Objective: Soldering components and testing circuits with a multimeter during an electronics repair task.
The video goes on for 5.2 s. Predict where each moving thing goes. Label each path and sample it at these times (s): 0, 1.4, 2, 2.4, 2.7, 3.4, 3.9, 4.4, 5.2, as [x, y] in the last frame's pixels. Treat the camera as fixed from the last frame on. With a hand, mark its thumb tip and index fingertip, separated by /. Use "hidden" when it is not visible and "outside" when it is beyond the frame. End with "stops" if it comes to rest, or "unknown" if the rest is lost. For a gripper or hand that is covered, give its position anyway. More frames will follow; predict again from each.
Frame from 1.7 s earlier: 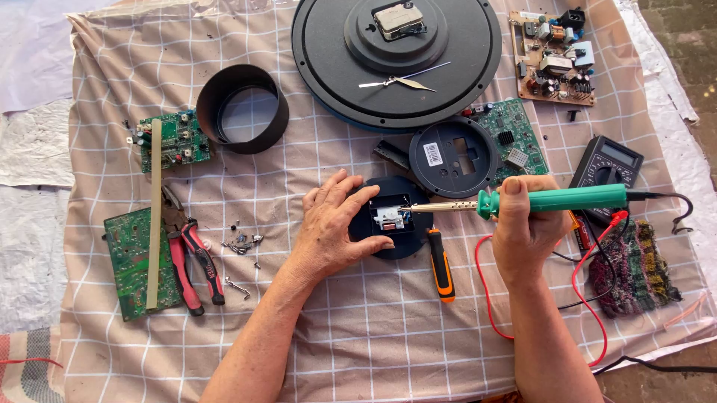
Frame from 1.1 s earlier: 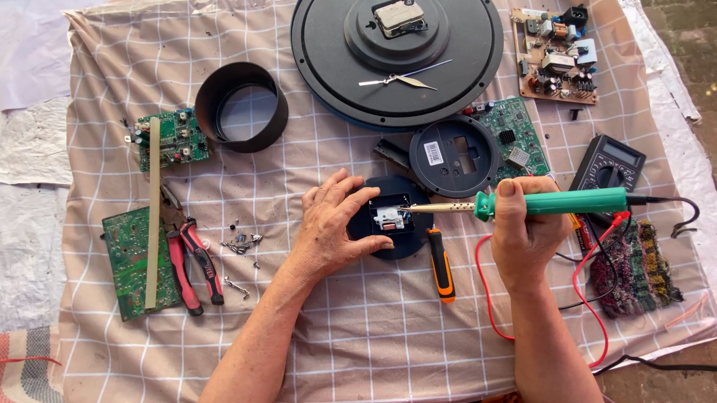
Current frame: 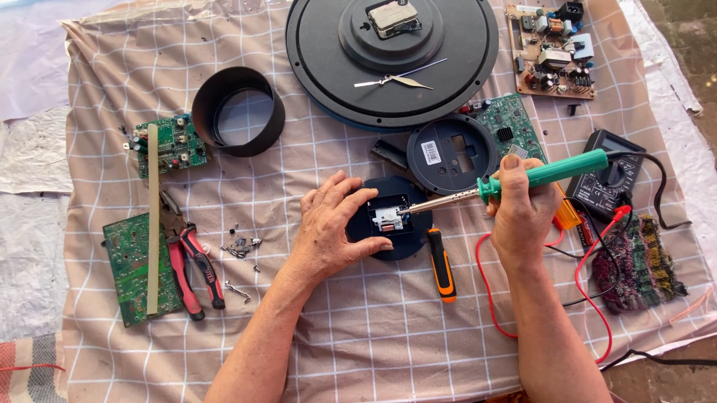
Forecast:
green-handled soldering iron: [507, 185] [524, 188] [522, 188] [587, 181] [611, 161] [587, 161] [529, 197] [515, 195] [518, 195]
right hand: [513, 156]/[500, 176] [530, 156]/[513, 179] [521, 159]/[511, 180] [616, 162]/[588, 171] [623, 135]/[612, 149] [581, 138]/[584, 147] [538, 172]/[516, 188] [520, 172]/[503, 185] [522, 170]/[507, 185]

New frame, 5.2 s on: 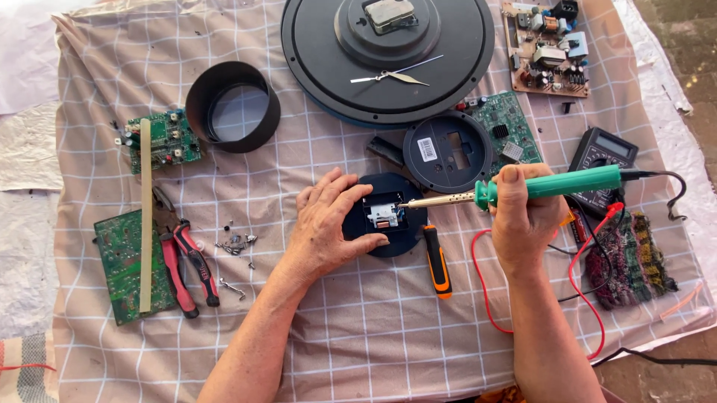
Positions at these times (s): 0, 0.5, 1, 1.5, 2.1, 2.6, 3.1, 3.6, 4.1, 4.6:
green-handled soldering iron: [510, 191] [510, 191] [600, 168] [589, 158] [583, 158] [528, 197] [510, 187] [503, 187] [514, 191] [520, 190]
right hand: [514, 166]/[499, 182] [512, 166]/[500, 180] [620, 146]/[597, 160] [584, 131]/[578, 144] [583, 132]/[579, 148] [536, 174]/[514, 189] [509, 166]/[499, 178] [503, 166]/[493, 178] [514, 168]/[502, 182] [517, 168]/[509, 183]

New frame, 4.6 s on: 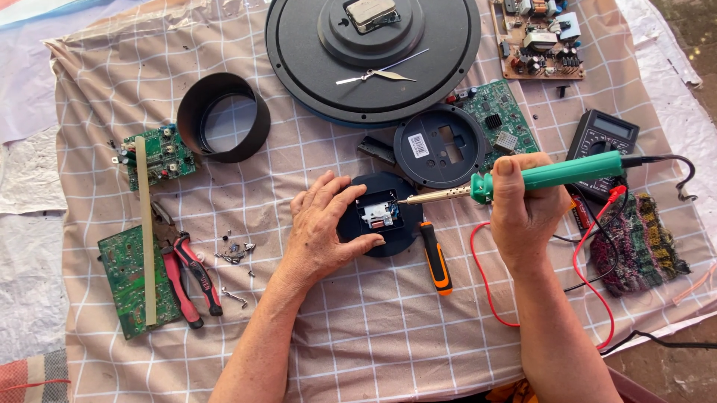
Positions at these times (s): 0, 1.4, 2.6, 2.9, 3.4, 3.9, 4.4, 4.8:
green-handled soldering iron: [513, 184] [508, 189] [505, 190] [498, 191] [498, 191] [506, 186] [511, 186] [503, 191]
right hand: [508, 161]/[502, 176] [491, 166]/[495, 183] [497, 169]/[493, 181] [493, 169]/[488, 180] [492, 168]/[489, 180] [501, 165]/[494, 178] [504, 162]/[498, 178] [499, 166]/[492, 180]

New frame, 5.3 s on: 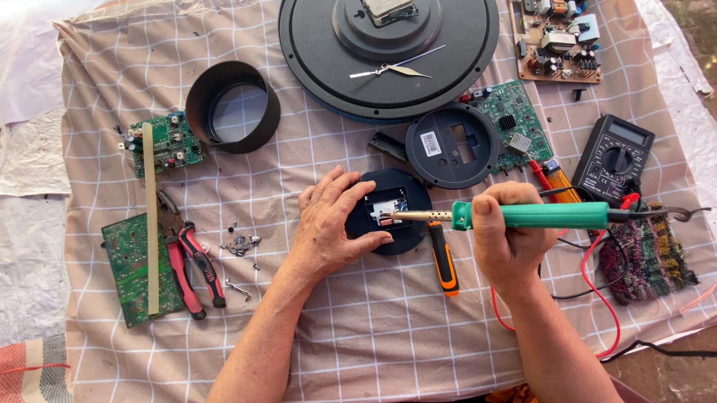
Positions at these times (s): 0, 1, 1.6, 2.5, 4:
green-handled soldering iron: [499, 215] [494, 226] [500, 198] [539, 188] [523, 182]
left hand: [389, 239]/[373, 184] [388, 240]/[373, 185] [388, 239]/[372, 184] [387, 239]/[370, 185] [322, 299]/[324, 284]
right hand: [481, 195]/[487, 208] [471, 206]/[480, 219] [490, 175]/[485, 187] [543, 162]/[528, 180] [549, 152]/[522, 176]

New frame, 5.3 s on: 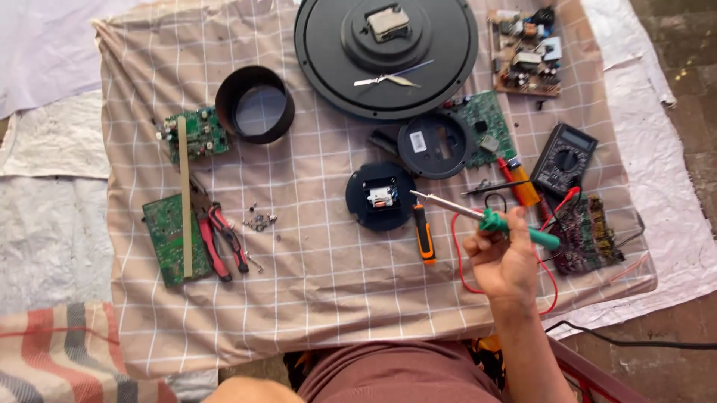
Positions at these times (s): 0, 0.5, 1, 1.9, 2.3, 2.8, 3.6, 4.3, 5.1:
round black plastic cover with barcode sticker: [432, 146] [432, 146] [432, 146] [432, 146] [432, 146] [430, 144] [426, 199] [398, 245] [352, 270]
left hand: [434, 155]/[437, 161] outside [375, 256]/[356, 226] [387, 234]/[349, 179] [385, 230]/[344, 181] [367, 217]/[338, 183] [351, 211]/[336, 185] [385, 299]/[347, 243] [384, 308]/[342, 237]
right hand: [523, 207]/[500, 216] [524, 218]/[506, 224] [515, 218]/[495, 221] [499, 217]/[479, 222] [472, 172]/[483, 163] [449, 156]/[466, 150] [458, 204]/[457, 195] [438, 248]/[442, 233] [384, 273]/[386, 258]

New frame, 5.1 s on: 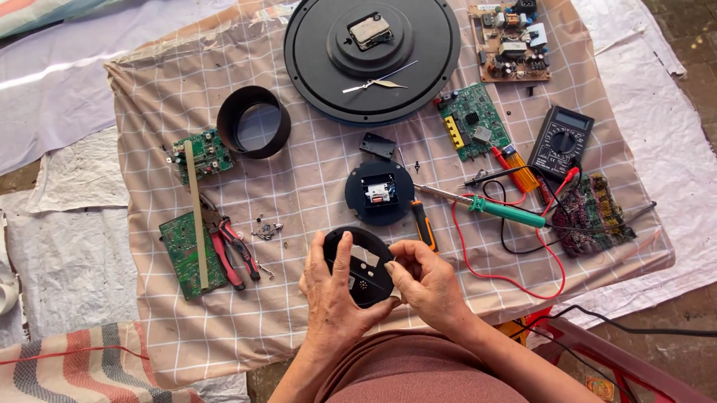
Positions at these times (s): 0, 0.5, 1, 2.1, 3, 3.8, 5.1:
round black plastic cover with barcode sticker: [357, 266] [326, 266] [311, 246] [294, 175] [297, 175] [302, 172] [296, 172]
small black rectangular battery cover: [378, 146] [378, 146] [378, 146] [378, 146] [361, 149] [353, 152] [353, 152]
left hand: [394, 302]/[347, 236] [328, 299]/[312, 232] [255, 263]/[323, 215] [245, 184]/[298, 150] [249, 184]/[303, 152] [257, 183]/[312, 146] [248, 182]/[307, 148]

